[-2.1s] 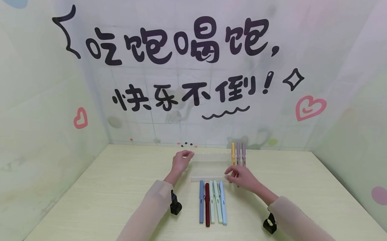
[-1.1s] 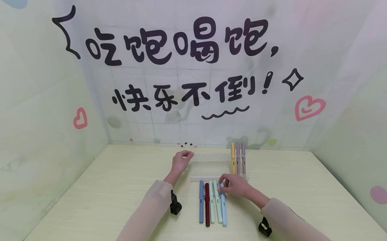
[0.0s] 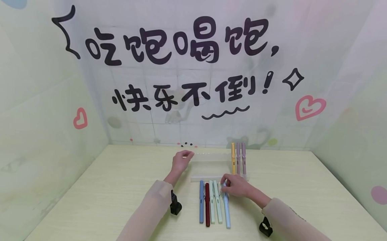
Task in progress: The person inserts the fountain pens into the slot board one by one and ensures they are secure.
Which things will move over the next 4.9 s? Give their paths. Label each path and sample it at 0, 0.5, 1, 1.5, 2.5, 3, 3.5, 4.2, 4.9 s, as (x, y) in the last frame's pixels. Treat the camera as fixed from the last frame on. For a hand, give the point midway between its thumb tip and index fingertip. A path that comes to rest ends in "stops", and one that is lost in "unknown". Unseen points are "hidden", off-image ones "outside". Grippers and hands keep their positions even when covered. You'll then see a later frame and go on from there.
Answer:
light blue fountain pen: (226, 205) (227, 205) (227, 205) (226, 203) (231, 188) (232, 181) (234, 174) (235, 164) (233, 156)
right hand: (216, 186) (216, 185) (215, 184) (216, 181) (223, 166) (224, 159) (225, 153) (228, 144) (228, 138)

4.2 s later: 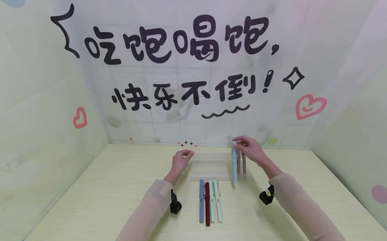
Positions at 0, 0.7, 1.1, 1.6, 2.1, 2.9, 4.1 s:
light blue fountain pen: (235, 163) (233, 155) (231, 156) (230, 158) stops

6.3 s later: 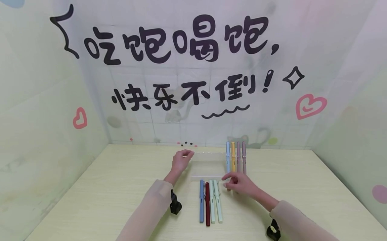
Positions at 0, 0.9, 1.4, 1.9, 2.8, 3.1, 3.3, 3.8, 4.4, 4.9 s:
mint green fountain pen: (218, 201) (219, 201) (221, 204) (227, 205) (227, 206) (227, 205) (227, 204) (226, 200) (226, 191) (227, 184)
right hand: (218, 183) (210, 185) (211, 188) (213, 189) (213, 188) (212, 186) (213, 185) (213, 180) (216, 170) (217, 162)

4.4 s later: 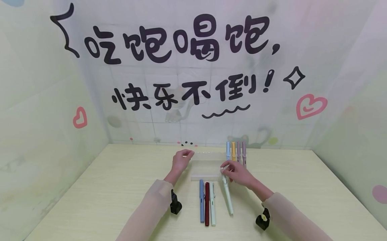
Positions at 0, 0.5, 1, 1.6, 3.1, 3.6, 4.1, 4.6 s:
mint green fountain pen: (227, 191) (227, 184) (228, 177) (226, 170) (225, 157) (224, 159) stops
right hand: (216, 169) (218, 162) (219, 155) (219, 148) (221, 140) (219, 143) (218, 145) (218, 146)

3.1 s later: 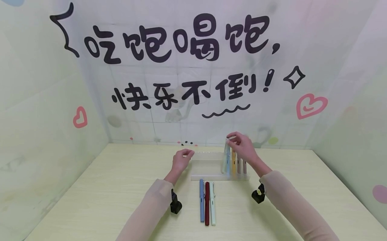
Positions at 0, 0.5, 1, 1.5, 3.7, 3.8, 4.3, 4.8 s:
right hand: (221, 139) (219, 143) (218, 145) (218, 146) (218, 145) (218, 145) (218, 145) (217, 152)

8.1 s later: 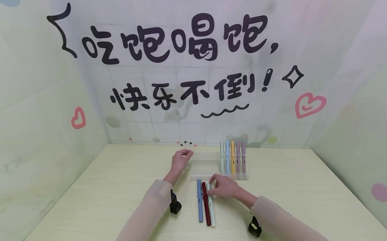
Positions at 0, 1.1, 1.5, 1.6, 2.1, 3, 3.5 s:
mint green fountain pen: (211, 204) (225, 201) (226, 198) (225, 198) (221, 194) (221, 184) (222, 176)
right hand: (203, 189) (208, 189) (209, 185) (209, 183) (206, 177) (210, 165) (213, 155)

